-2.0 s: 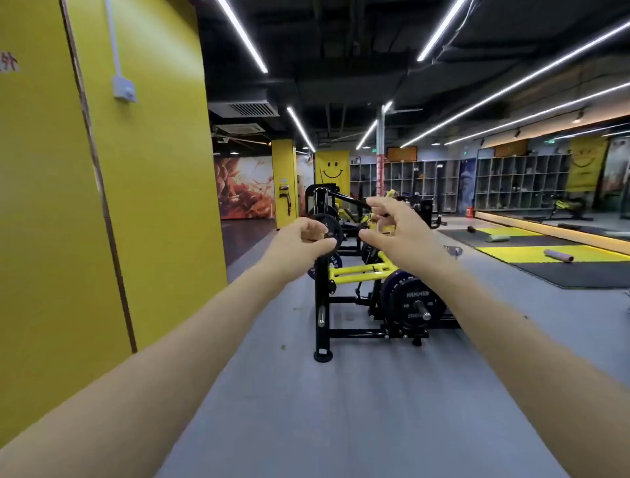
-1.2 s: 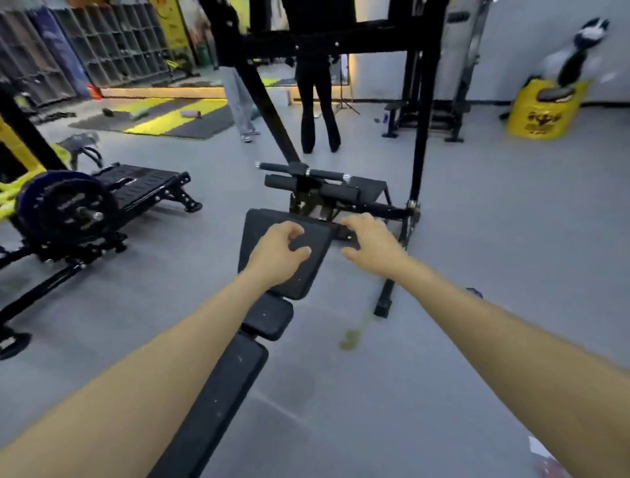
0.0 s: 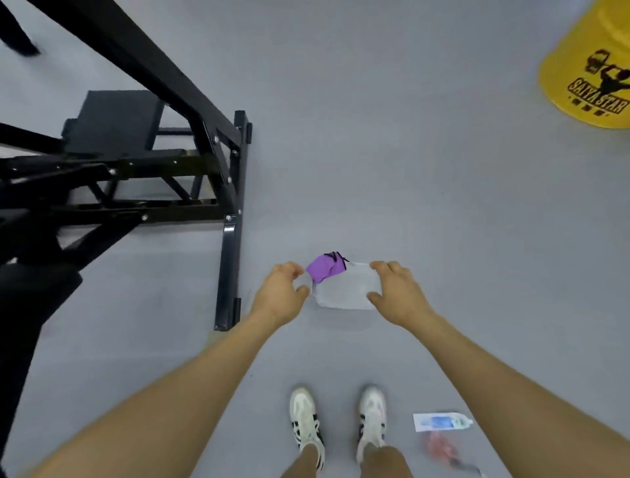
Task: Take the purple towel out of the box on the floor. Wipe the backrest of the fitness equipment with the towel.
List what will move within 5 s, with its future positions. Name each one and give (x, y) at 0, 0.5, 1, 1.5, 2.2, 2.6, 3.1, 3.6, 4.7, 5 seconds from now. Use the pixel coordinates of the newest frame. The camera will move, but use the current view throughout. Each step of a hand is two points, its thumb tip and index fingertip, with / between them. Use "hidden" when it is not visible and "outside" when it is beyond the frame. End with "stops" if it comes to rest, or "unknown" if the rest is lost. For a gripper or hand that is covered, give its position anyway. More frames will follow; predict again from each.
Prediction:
purple towel: (326, 266) (326, 266) (332, 265) (331, 257) (257, 257) outside hidden outside outside outside
left hand: (304, 285)/(300, 269) (317, 258)/(313, 253) (328, 264)/(318, 257) (333, 256)/(325, 255) (262, 257)/(251, 251) outside unknown
right hand: (370, 290)/(373, 262) (361, 251)/(358, 240) (349, 260)/(348, 251) (354, 246)/(354, 237) (286, 227)/(281, 208) outside outside outside outside outside

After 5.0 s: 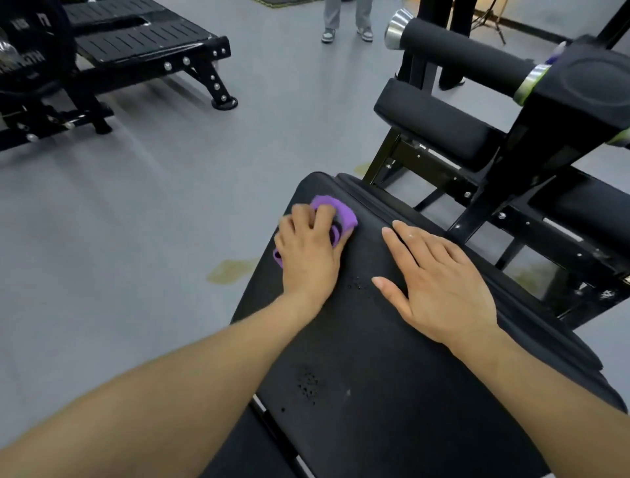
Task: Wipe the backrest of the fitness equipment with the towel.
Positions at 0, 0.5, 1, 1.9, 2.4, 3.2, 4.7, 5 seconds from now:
purple towel: (323, 224) (323, 214) (323, 218) (325, 215) (316, 226) (312, 237) (368, 260) (352, 227)
left hand: (344, 230)/(326, 224) (344, 215)/(319, 213) (344, 221)/(330, 210) (347, 208)/(338, 186) (341, 215)/(324, 192) (327, 219)/(306, 197) (390, 261)/(379, 226) (373, 220)/(360, 192)
right hand: (379, 272)/(396, 231) (382, 273)/(396, 230) (383, 272)/(398, 231) (382, 272)/(397, 228) (382, 273)/(398, 228) (381, 276)/(397, 228) (412, 281)/(426, 241) (413, 282)/(428, 241)

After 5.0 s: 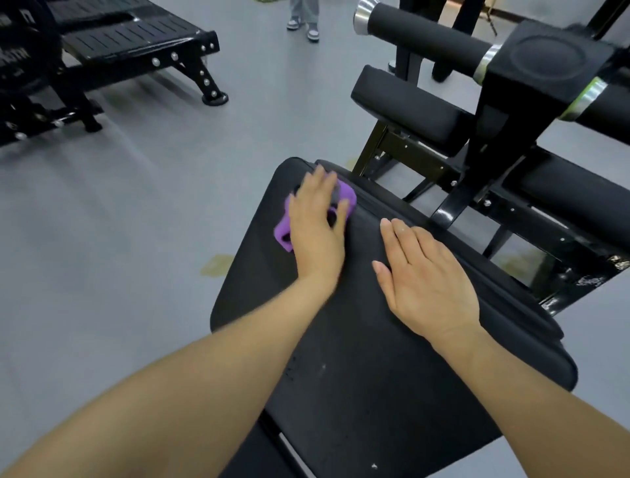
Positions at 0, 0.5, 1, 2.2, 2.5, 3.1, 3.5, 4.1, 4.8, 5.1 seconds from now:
purple towel: (325, 209) (310, 235) (280, 253) (256, 305) (252, 268) (249, 270) (234, 286) (235, 301) (263, 350) (263, 279)
left hand: (344, 201)/(332, 175) (329, 237)/(314, 207) (295, 256)/(280, 225) (266, 302)/(251, 274) (259, 266)/(246, 240) (254, 267)/(245, 242) (230, 277)/(224, 262) (235, 296)/(226, 278) (280, 362)/(277, 332) (270, 274)/(264, 251)
right hand: (382, 258)/(398, 219) (380, 258)/(396, 219) (344, 259)/(370, 218) (340, 262)/(370, 218) (340, 261)/(367, 218) (306, 308)/(328, 263) stops

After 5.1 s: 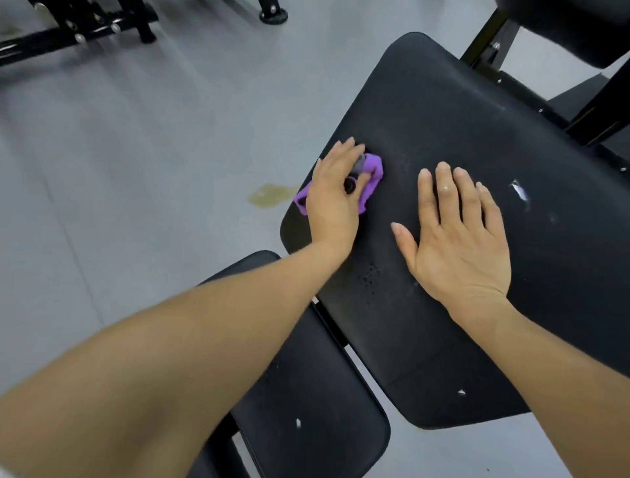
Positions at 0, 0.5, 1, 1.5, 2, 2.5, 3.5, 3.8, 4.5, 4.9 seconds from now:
purple towel: (350, 183) (362, 174) (371, 215) (450, 176) (495, 162) (518, 196) (524, 182) (526, 157) (498, 220) (474, 208)
left hand: (360, 177)/(357, 150) (371, 169)/(369, 139) (387, 214)/(391, 185) (469, 183)/(481, 149) (518, 180)/(537, 151) (541, 212)/(562, 189) (584, 192)/(565, 157) (584, 145)/(554, 144) (542, 221)/(511, 215) (501, 211)/(475, 211)
right hand: (404, 217)/(440, 166) (406, 216)/(440, 168) (445, 205)/(459, 169) (559, 192)/(582, 151) (554, 195)/(579, 152) (596, 228)/(622, 183) (587, 228)/(620, 182) (585, 227)/(620, 181) (591, 227)/(623, 180) (577, 232)/(616, 184)

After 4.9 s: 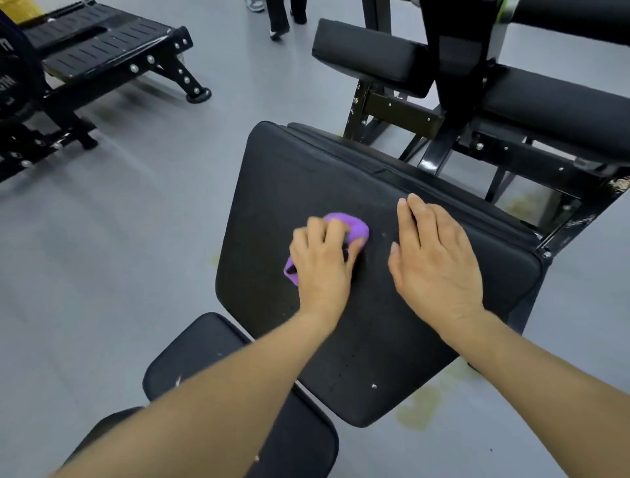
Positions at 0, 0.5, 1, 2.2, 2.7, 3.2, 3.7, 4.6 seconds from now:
purple towel: (335, 239) (312, 241) (293, 241) (273, 292) (257, 293) (264, 294) (272, 274) (328, 257)
left hand: (352, 237)/(338, 241) (326, 237)/(314, 244) (303, 226)/(291, 235) (279, 277)/(271, 293) (257, 275)/(252, 288) (258, 273)/(255, 286) (269, 251)/(265, 263) (341, 228)/(329, 239)
right hand: (401, 239)/(414, 198) (370, 242)/(386, 198) (369, 241)/(385, 197) (342, 280)/(355, 237) (342, 280)/(354, 237) (342, 280)/(355, 238) (343, 280)/(355, 238) (390, 251)/(388, 215)

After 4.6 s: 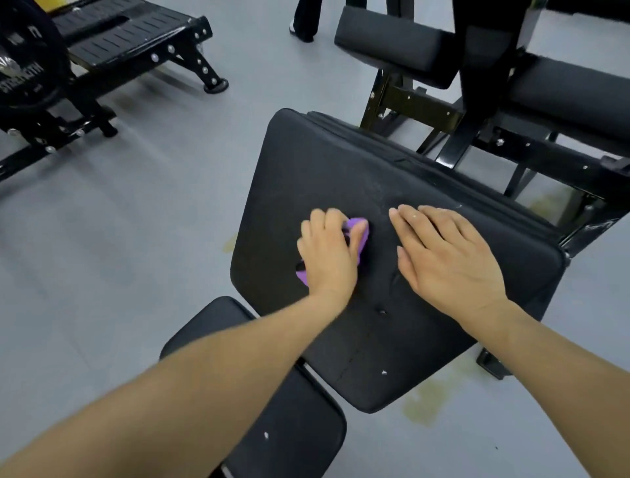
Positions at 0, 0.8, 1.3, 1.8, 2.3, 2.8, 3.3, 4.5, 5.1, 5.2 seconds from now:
purple towel: (343, 243) (370, 215) (378, 188) (397, 202) (416, 204) (423, 217) (442, 231) (405, 301) (446, 239) (420, 215)
left hand: (357, 215)/(344, 227) (392, 195)/(372, 207) (403, 170)/(383, 181) (424, 172)/(402, 184) (450, 178)/(428, 186) (457, 192)/(436, 197) (476, 205)/(455, 211) (376, 240)/(399, 262) (350, 282)/(344, 251) (349, 283)/(343, 249)
right hand: (406, 239)/(405, 204) (434, 233)/(437, 195) (433, 230)/(440, 195) (489, 251)/(508, 214) (489, 254)/(507, 218) (488, 256)/(507, 218) (509, 277)/(530, 239) (382, 321)/(428, 253) (436, 278)/(433, 237) (414, 249)/(402, 209)

